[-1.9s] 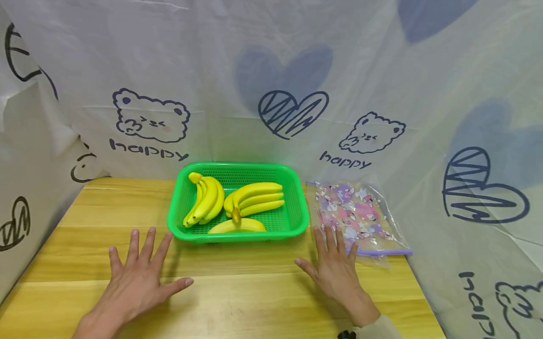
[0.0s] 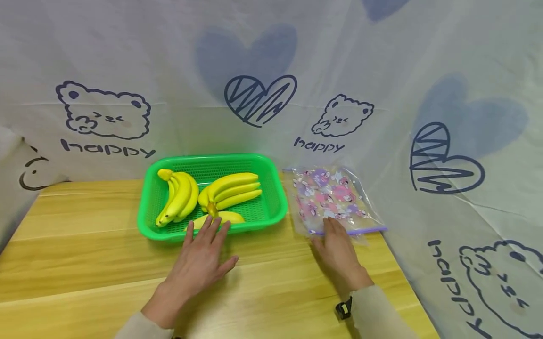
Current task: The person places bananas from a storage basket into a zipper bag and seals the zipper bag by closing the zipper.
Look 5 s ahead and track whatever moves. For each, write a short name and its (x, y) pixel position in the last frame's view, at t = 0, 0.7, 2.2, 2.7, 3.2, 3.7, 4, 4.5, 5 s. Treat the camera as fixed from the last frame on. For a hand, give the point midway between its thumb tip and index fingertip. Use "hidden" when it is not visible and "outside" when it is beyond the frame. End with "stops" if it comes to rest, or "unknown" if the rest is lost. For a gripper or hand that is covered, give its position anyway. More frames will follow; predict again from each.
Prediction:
clear cartoon-print zipper bag with purple zipper: (333, 201) (331, 201) (330, 202) (325, 203) (319, 207) (306, 228) (296, 244) (279, 262) (266, 263)
right hand: (317, 224) (319, 218) (303, 232) (312, 227) (300, 217) (265, 241) (246, 263) (228, 305) (254, 272)

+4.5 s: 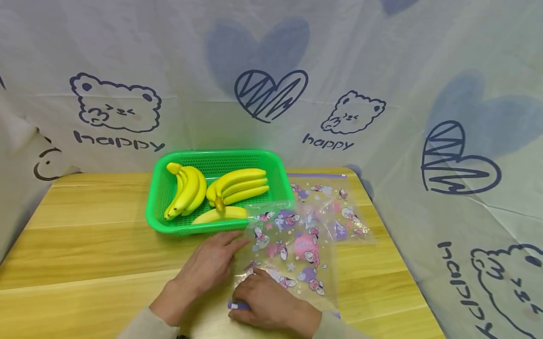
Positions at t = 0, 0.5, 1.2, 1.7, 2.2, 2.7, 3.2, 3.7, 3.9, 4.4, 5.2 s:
clear cartoon-print zipper bag with purple zipper: (287, 259) (273, 259) (232, 282) (228, 283) (229, 284) (229, 283) (228, 280) (227, 278) (227, 278) (225, 273) (234, 255)
left hand: (241, 243) (237, 252) (190, 277) (193, 273) (207, 278) (205, 281) (205, 277) (202, 279) (201, 279) (202, 279) (224, 256)
right hand: (234, 299) (261, 268) (258, 265) (256, 267) (256, 267) (256, 266) (255, 277) (256, 292) (254, 300) (260, 284) (248, 242)

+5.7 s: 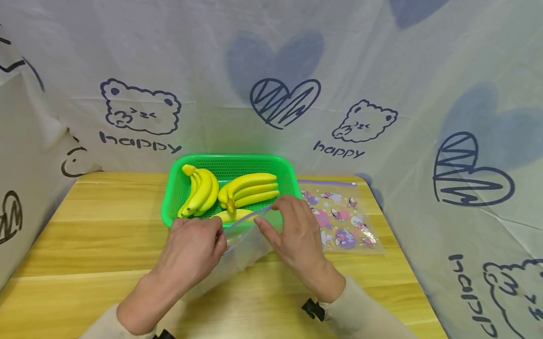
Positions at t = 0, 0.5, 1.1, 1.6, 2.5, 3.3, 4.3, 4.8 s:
clear cartoon-print zipper bag with purple zipper: (238, 256) (228, 268) (206, 293) (216, 277) stops
left hand: (220, 235) (218, 238) (193, 253) (194, 233) (200, 233) (202, 234) stops
right hand: (262, 214) (250, 230) (221, 229) (258, 216) (268, 228) (263, 228) (266, 232) (263, 216)

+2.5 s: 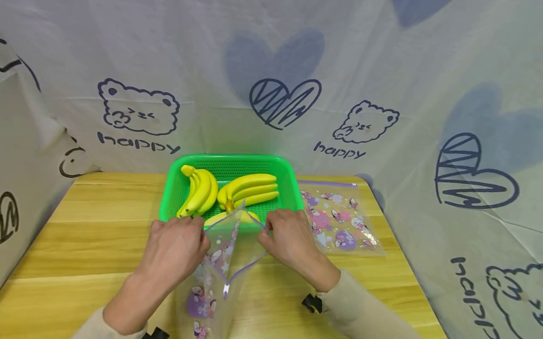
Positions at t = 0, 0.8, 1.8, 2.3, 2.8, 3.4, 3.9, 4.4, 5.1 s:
right hand: (268, 230) (263, 230) (265, 234) (262, 218) (265, 192) (253, 179) (242, 182) (249, 185) (255, 189)

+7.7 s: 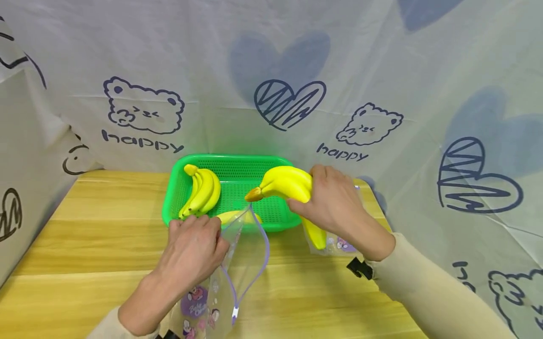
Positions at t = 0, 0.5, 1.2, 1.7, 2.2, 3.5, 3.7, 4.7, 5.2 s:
clear cartoon-print zipper bag with purple zipper: (220, 282) (217, 289) (220, 307) (183, 268) (191, 263) (195, 263) (192, 262) (197, 256) (203, 240)
bunch of yellow bananas with brown stem: (295, 191) (277, 234) (266, 254) (271, 262) (268, 258) (265, 244) (265, 245) (270, 257) (259, 237)
left hand: (217, 237) (216, 238) (232, 249) (245, 253) (247, 255) (252, 231) (251, 229) (255, 234) (252, 243)
right hand: (299, 191) (283, 234) (264, 248) (263, 243) (262, 239) (262, 234) (262, 234) (258, 229) (261, 215)

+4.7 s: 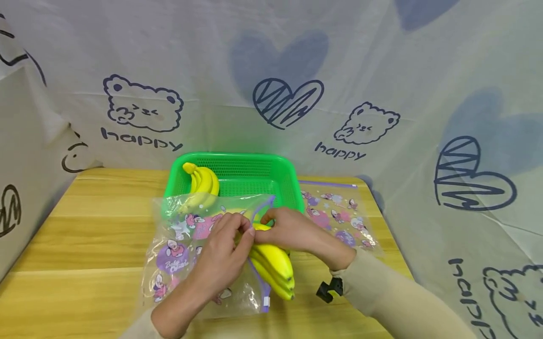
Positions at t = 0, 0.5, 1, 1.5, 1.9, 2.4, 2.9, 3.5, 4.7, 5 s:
clear cartoon-print zipper bag with purple zipper: (195, 252) (201, 236) (205, 232) (219, 282) (230, 286) (228, 294) (226, 304) (225, 302) (239, 281) (245, 269)
bunch of yellow bananas with brown stem: (268, 254) (258, 234) (255, 229) (248, 241) (245, 246) (240, 265) (236, 275) (238, 279) (241, 266) (243, 263)
left hand: (253, 231) (250, 240) (250, 244) (242, 233) (225, 238) (222, 246) (219, 255) (211, 259) (209, 246) (209, 238)
right hand: (256, 226) (259, 213) (258, 214) (252, 227) (248, 236) (241, 250) (236, 259) (241, 260) (269, 233) (275, 222)

